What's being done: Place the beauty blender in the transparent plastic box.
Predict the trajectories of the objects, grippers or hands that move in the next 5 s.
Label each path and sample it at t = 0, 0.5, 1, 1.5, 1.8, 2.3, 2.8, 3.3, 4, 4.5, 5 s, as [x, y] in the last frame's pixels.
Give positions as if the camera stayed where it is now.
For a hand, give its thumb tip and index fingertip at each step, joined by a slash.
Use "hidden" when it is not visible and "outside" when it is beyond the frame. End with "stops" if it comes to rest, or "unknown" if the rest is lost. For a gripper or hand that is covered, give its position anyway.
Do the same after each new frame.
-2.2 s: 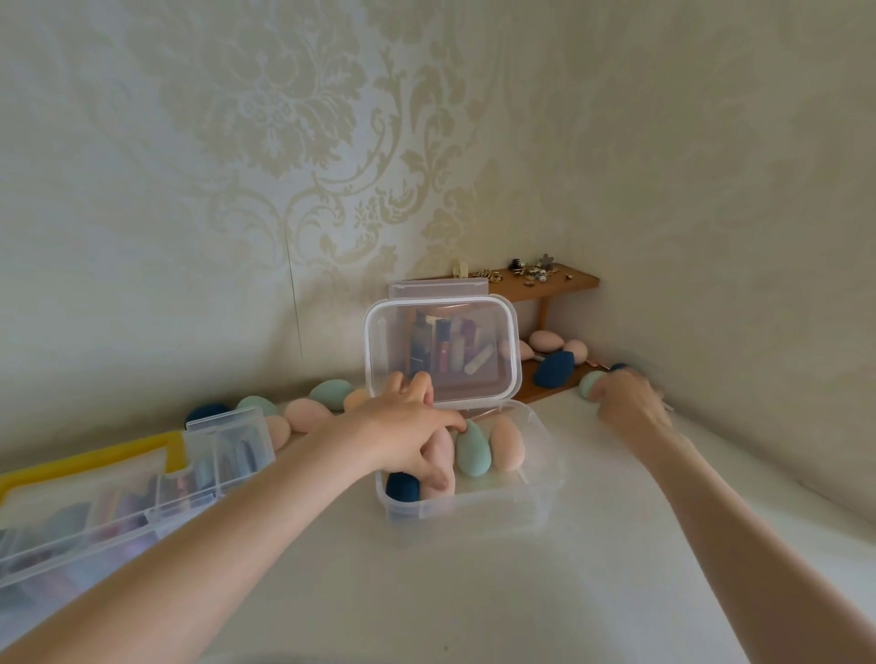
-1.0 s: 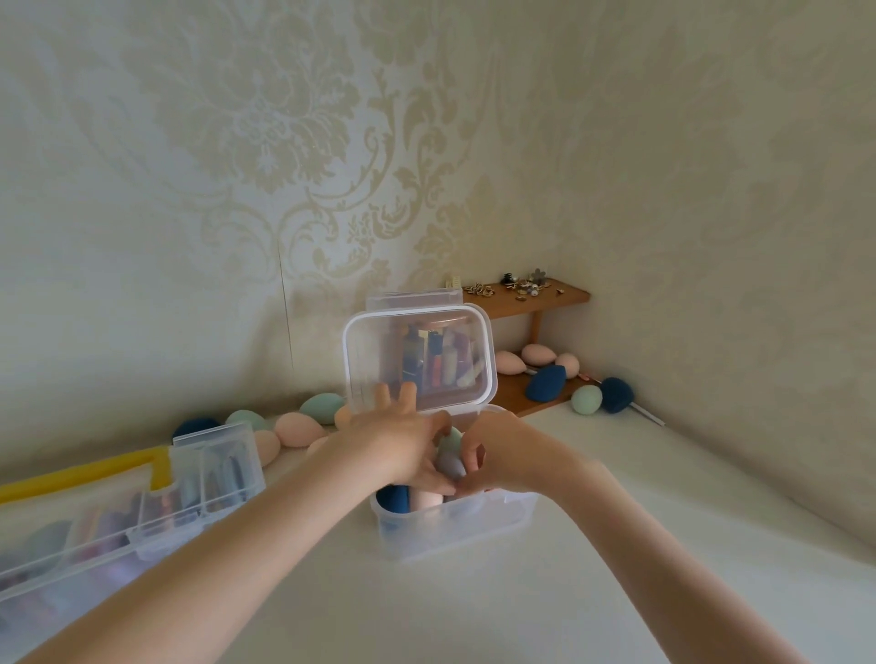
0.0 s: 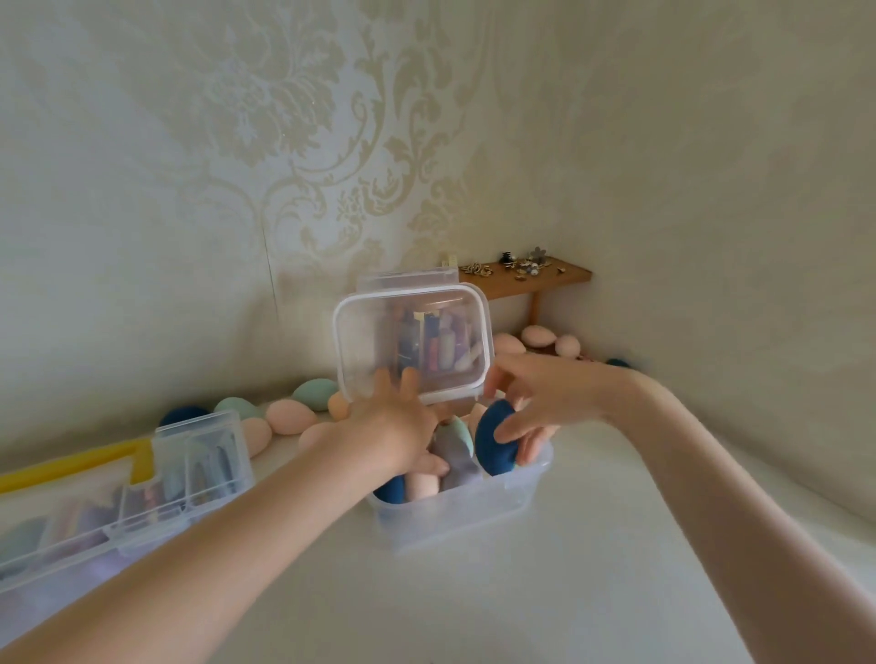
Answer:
mint green beauty blender: hidden hidden [570, 385] [434, 433] [416, 468] [409, 516] [397, 502] stops
navy beauty blender: [619, 364] [619, 364] [619, 364] [619, 364] [619, 364] [619, 364] [537, 340] [476, 322] [444, 498] [435, 486] [435, 486]
left hand: [446, 461]/[448, 410] [458, 459]/[444, 412] [455, 454]/[444, 413] [466, 463]/[432, 401] [411, 461]/[423, 431] [413, 482]/[414, 445] [413, 491]/[425, 429] [409, 484]/[423, 436] [403, 486]/[401, 451] [443, 474]/[431, 432] [415, 466]/[422, 409]
right hand: [493, 437]/[489, 405] [499, 414]/[483, 407] [573, 387]/[571, 379] [438, 425]/[411, 437] [427, 474]/[406, 459] [388, 482]/[418, 478] [574, 383]/[575, 366] [473, 324]/[473, 310] [413, 468]/[420, 483] [506, 336]/[500, 344] [516, 338]/[509, 334]

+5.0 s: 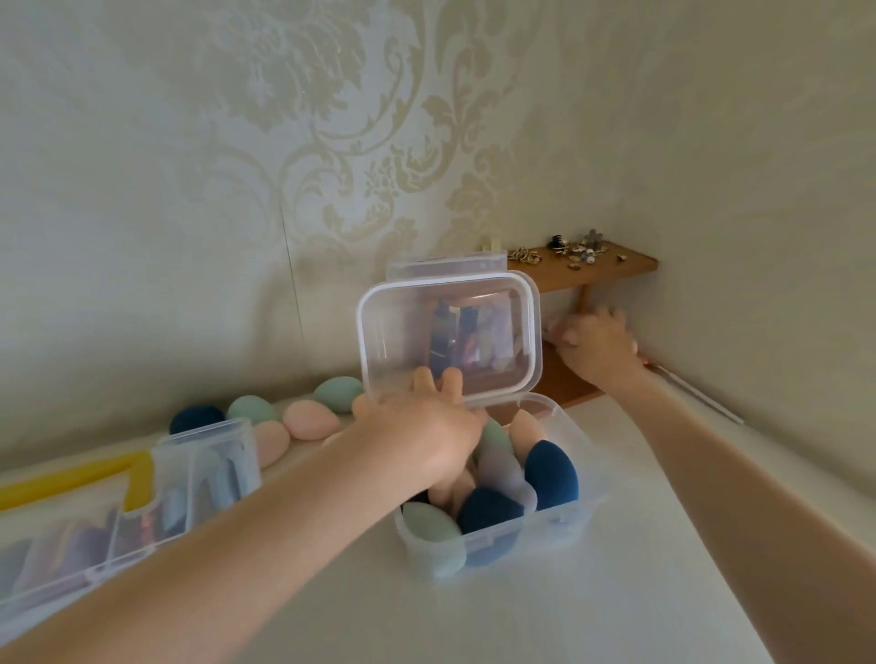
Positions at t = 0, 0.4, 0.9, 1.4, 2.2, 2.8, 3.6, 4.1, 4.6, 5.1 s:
clear plastic box with hinged lid: [490, 475] [490, 475] [490, 475] [490, 475] [490, 475] [490, 475] [490, 475] [490, 475] [490, 475] [501, 492]
pale pink beauty blender: [558, 333] [560, 405] [530, 496] [517, 519] stops
pale pink beauty blender: [637, 354] [637, 354] [637, 354] [637, 354] [627, 338] [569, 470] [562, 508] stops
left hand: [451, 488]/[459, 418] [530, 451]/[475, 450] [471, 480]/[466, 451] [470, 486]/[453, 467] [470, 493]/[471, 437] [475, 489]/[536, 475] [461, 492]/[504, 499] [471, 498]/[520, 487] [402, 311]/[398, 232] [461, 517]/[466, 487]
right hand: [565, 335]/[556, 330] [562, 421]/[553, 394] [516, 498]/[495, 482] [493, 510]/[484, 489] [622, 350]/[631, 328] [560, 487]/[551, 459] [531, 482]/[523, 478] [548, 503]/[534, 484] [503, 294]/[487, 213] [542, 520]/[529, 476]

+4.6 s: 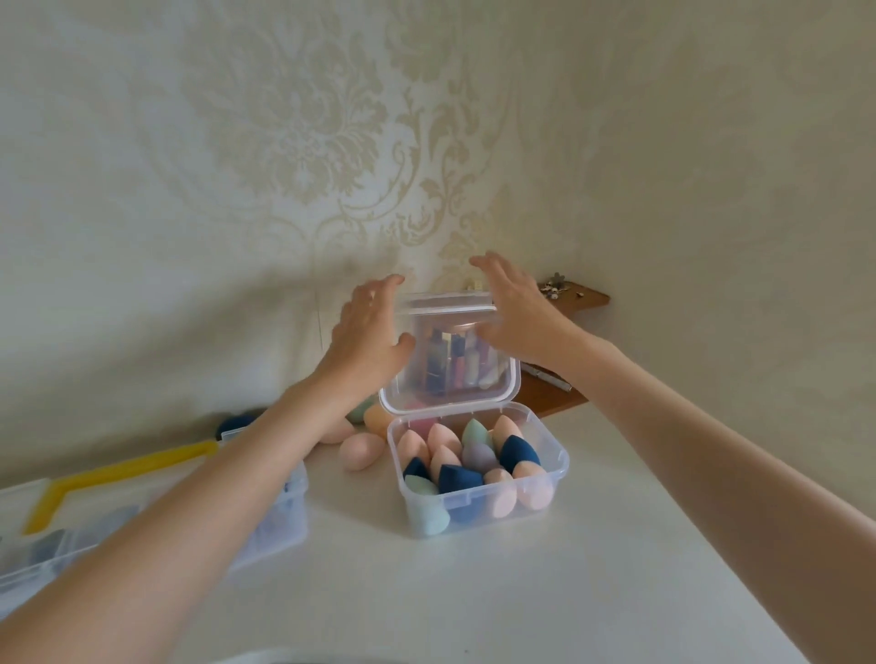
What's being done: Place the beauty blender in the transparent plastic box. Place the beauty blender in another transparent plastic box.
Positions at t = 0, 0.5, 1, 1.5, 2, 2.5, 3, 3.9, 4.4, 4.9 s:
clear plastic box with hinged lid: [475, 461] [485, 474] [468, 467] [228, 406] [132, 441] [106, 425] outside stops
clear case with yellow handle: [116, 527] [116, 527] [116, 527] [116, 527] [116, 527] [68, 559] outside stops
clear plastic box with hinged lid: hidden hidden hidden outside outside outside outside [10, 387] [210, 465] [241, 477]
pale pink beauty blender: [327, 425] [327, 425] [327, 425] [327, 425] [327, 425] [327, 425] [327, 425] [332, 400] [339, 384] [347, 366]
mint green beauty blender: hidden hidden hidden hidden hidden hidden [161, 513] [305, 470] [366, 451] [361, 450]
pale pink beauty blender: [361, 450] [361, 450] [361, 450] [361, 450] [361, 450] [361, 450] [361, 450] [352, 453] [354, 467] [357, 485]
navy beauty blender: [235, 424] [235, 424] [235, 424] hidden hidden hidden hidden [323, 426] [345, 435] [374, 447]
left hand: [406, 334]/[403, 277] [453, 477]/[456, 457] [473, 488]/[462, 464] [200, 430]/[161, 415] outside outside outside [120, 411]/[114, 415] [217, 525]/[207, 527] [243, 484]/[243, 466]
right hand: [481, 321]/[468, 263] [513, 481]/[503, 451] [499, 484]/[482, 450] [260, 416]/[251, 383] [183, 489]/[214, 365] [156, 534]/[199, 371] [133, 484]/[150, 433] [291, 446]/[272, 430] [374, 414]/[369, 403] [342, 371]/[347, 351]

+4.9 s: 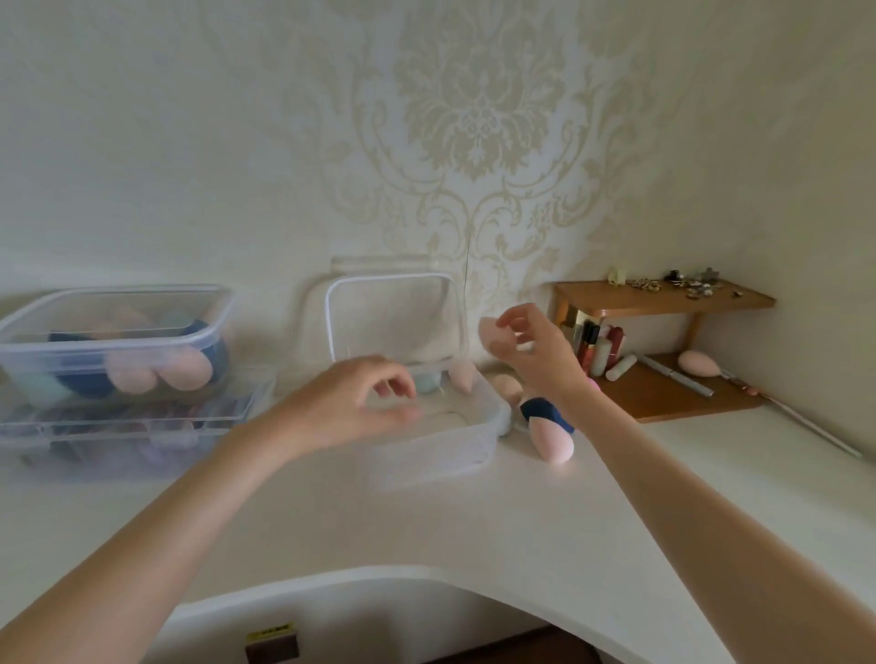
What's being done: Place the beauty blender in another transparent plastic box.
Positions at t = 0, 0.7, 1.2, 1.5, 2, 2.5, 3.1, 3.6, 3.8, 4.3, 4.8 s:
pale pink beauty blender: [495, 335] [354, 428] [333, 428] [325, 429] [372, 427] [370, 429] [372, 431] [373, 431] [372, 430] hidden hidden
mint green beauty blender: [427, 379] [427, 379] [427, 379] [431, 380] [407, 399] [395, 415] [399, 416] [399, 414] [400, 414] [406, 425] [408, 426]
mint green beauty blender: [497, 416] [492, 413] [492, 413] [492, 413] hidden hidden hidden [428, 396] [428, 404] stops
pale pink beauty blender: [552, 440] [552, 440] [552, 440] [552, 440] [552, 440] [552, 440] [552, 440] [552, 440] [552, 440] [552, 440] [525, 438]
left hand: [425, 420]/[418, 407] [366, 414]/[364, 386] [323, 406]/[333, 393] [325, 411]/[332, 397] [378, 405]/[382, 373] [409, 409]/[385, 371] [395, 405]/[384, 372] [400, 405]/[383, 371] [400, 402]/[383, 372] [433, 409]/[413, 362] [430, 412]/[412, 364]
right hand: [494, 339]/[498, 321] [357, 429]/[348, 400] [473, 367]/[444, 354] [455, 377]/[429, 371] [408, 407]/[410, 387] [412, 404]/[409, 404] [499, 404]/[501, 389] [437, 405]/[428, 380] [435, 408]/[429, 386] [462, 395]/[440, 400] [515, 453]/[517, 426]

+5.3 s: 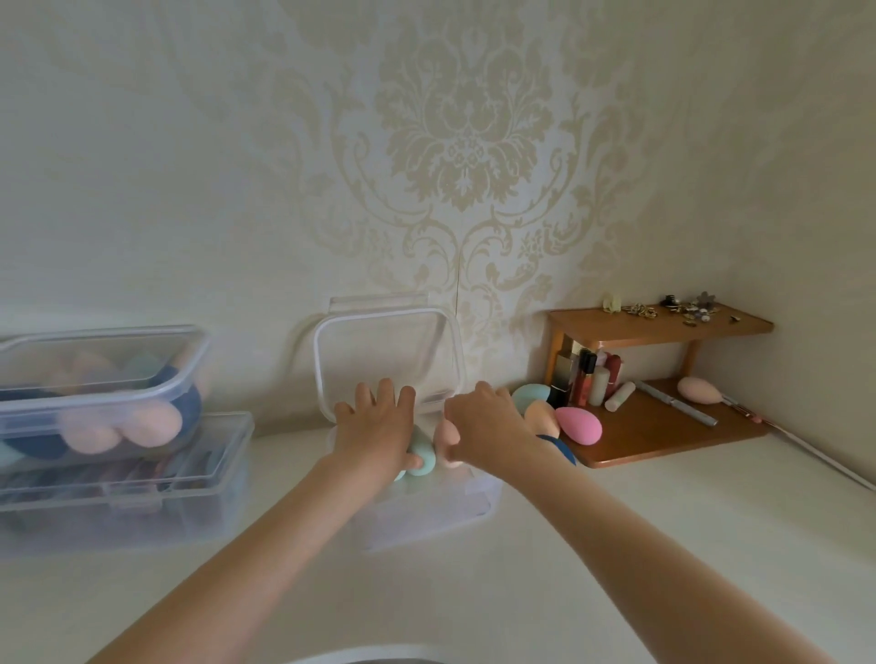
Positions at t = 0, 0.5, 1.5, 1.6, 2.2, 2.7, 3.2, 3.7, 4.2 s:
mint green beauty blender: [420, 455] [421, 449] [443, 441] [440, 432] stops
pale pink beauty blender: [449, 442] [459, 428] [459, 428] [459, 428] [459, 428] [459, 428] [459, 428] hidden hidden
pale pink beauty blender: [457, 413] [457, 413] [447, 383] [445, 384] [398, 481] [393, 482] stops
navy beauty blender: [561, 449] [561, 449] [561, 449] [561, 449] [561, 449] [558, 456] [555, 461] [437, 449] [417, 464]
left hand: [421, 454]/[402, 402] [442, 438]/[409, 391] [468, 435]/[430, 391] [463, 444]/[431, 394] [386, 432]/[382, 420] [398, 455]/[411, 420] [387, 454]/[408, 427] [388, 456]/[410, 420] [420, 455]/[410, 403]
right hand: [455, 444]/[458, 427] [485, 386]/[475, 382] [450, 367]/[443, 402] [445, 370]/[434, 407] [393, 481]/[397, 479] [414, 459]/[401, 462] [537, 454]/[543, 439] [450, 457]/[437, 434] [425, 464]/[441, 454]

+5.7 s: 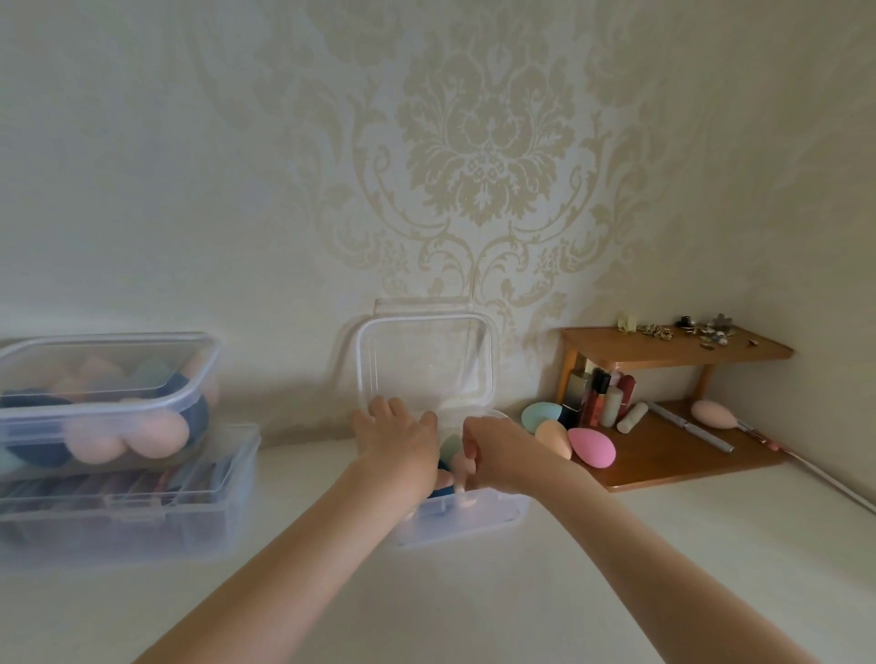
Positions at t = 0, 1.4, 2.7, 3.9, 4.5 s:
navy beauty blender: [438, 493] [455, 495] [467, 477] stops
pale pink beauty blender: [464, 476] [484, 479] [502, 488] stops
light orange beauty blender: [552, 438] [510, 475] [534, 482] stops
hot pink beauty blender: [591, 446] [591, 446] [469, 455] [445, 512] [444, 509]
left hand: [449, 467]/[418, 425] [483, 471]/[451, 423] [449, 455]/[447, 432] [446, 456]/[446, 451] [449, 471]/[445, 448]
right hand: [457, 475]/[468, 458] [498, 442]/[491, 441] [469, 445]/[445, 447] [434, 478]/[438, 487] [549, 427]/[525, 404]

